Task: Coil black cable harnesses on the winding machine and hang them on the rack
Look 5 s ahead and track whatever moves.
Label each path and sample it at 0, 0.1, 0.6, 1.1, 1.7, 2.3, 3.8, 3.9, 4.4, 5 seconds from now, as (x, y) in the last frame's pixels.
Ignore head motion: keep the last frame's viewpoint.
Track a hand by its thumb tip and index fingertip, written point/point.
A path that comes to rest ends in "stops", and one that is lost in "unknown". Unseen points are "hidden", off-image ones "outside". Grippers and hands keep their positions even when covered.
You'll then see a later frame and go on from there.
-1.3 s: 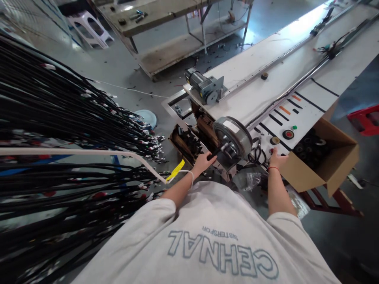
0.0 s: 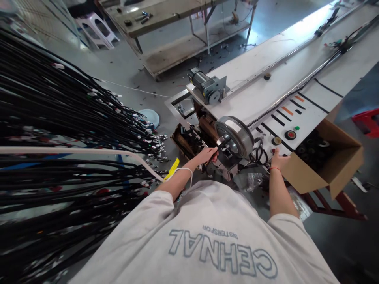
black cable harness: (261, 118) (263, 118) (265, 117) (266, 116) (269, 112) (270, 112) (274, 108) (275, 108) stops
left hand: (220, 146)/(217, 155) (218, 144)/(217, 154) (211, 160)/(211, 168) (214, 153)/(214, 162) (220, 148)/(221, 154) (221, 153)/(222, 154) (217, 151)/(215, 161) (219, 149)/(216, 158) (219, 160)/(215, 163) (220, 147)/(218, 155)

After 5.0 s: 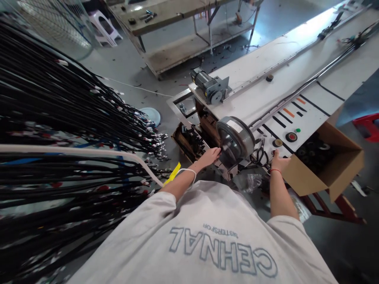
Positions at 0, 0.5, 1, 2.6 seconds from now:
black cable harness: (278, 108) (282, 107) (285, 111) (268, 98)
left hand: (221, 148)/(219, 155) (219, 148)/(218, 152) (230, 147)/(225, 151) (214, 137)/(215, 136)
right hand: (276, 150)/(285, 156) (277, 148)/(286, 153) (247, 125)/(240, 134) (246, 151)/(246, 156)

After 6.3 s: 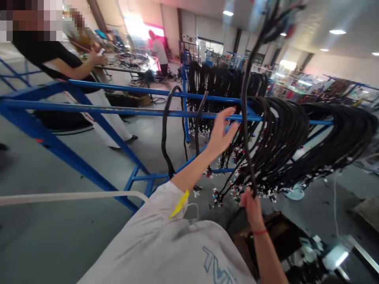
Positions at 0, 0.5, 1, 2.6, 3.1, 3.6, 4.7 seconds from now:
black cable harness: (245, 118) (199, 122) (169, 121) hidden hidden hidden hidden
black cable harness: hidden hidden (263, 125) (232, 195) outside outside outside
left hand: (233, 120)/(230, 113) (212, 151)/(210, 156) (173, 143)/(166, 149) (233, 179)/(226, 183) (371, 239)/(368, 249) outside outside
right hand: (249, 188)/(249, 200) (199, 136)/(197, 128) (254, 138)/(257, 138) (319, 245)/(310, 235) outside unknown

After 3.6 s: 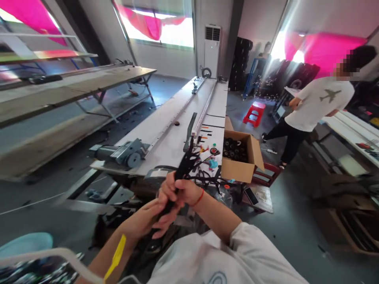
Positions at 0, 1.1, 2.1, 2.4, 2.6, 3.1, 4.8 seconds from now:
black cable harness: (172, 197) (176, 186) (145, 208) (156, 193) (159, 192) (159, 195) hidden
left hand: (168, 203)/(178, 208) (178, 193)/(177, 190) (131, 224)/(132, 231) (154, 187)/(157, 193) (151, 189)/(156, 194) (152, 195)/(157, 201) unknown
right hand: (175, 183)/(170, 189) (177, 159)/(183, 160) (159, 174)/(157, 179) unknown

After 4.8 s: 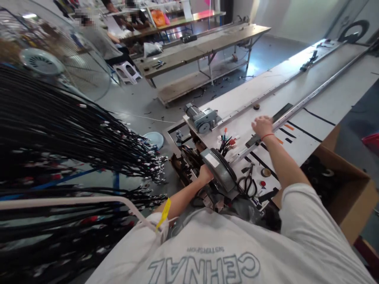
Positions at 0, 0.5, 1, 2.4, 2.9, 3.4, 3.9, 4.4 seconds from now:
black cable harness: hidden hidden (227, 152) (195, 187) (207, 181) (205, 182) (196, 186) (200, 185)
long grey metal clamp lever: hidden (248, 143) (253, 136) stops

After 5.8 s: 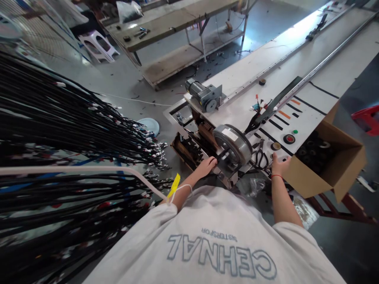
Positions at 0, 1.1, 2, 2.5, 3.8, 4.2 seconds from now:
black cable harness: (220, 158) (214, 162) (213, 165) (211, 168) hidden (221, 151)
left hand: (216, 159)/(215, 165) (209, 167)/(208, 171) (202, 178)/(199, 180) (203, 171)/(202, 176) unknown
right hand: (274, 153)/(288, 157) (274, 153)/(287, 156) (274, 154)/(286, 156) (274, 154)/(286, 157) (227, 119)/(229, 117) (249, 147)/(248, 153)

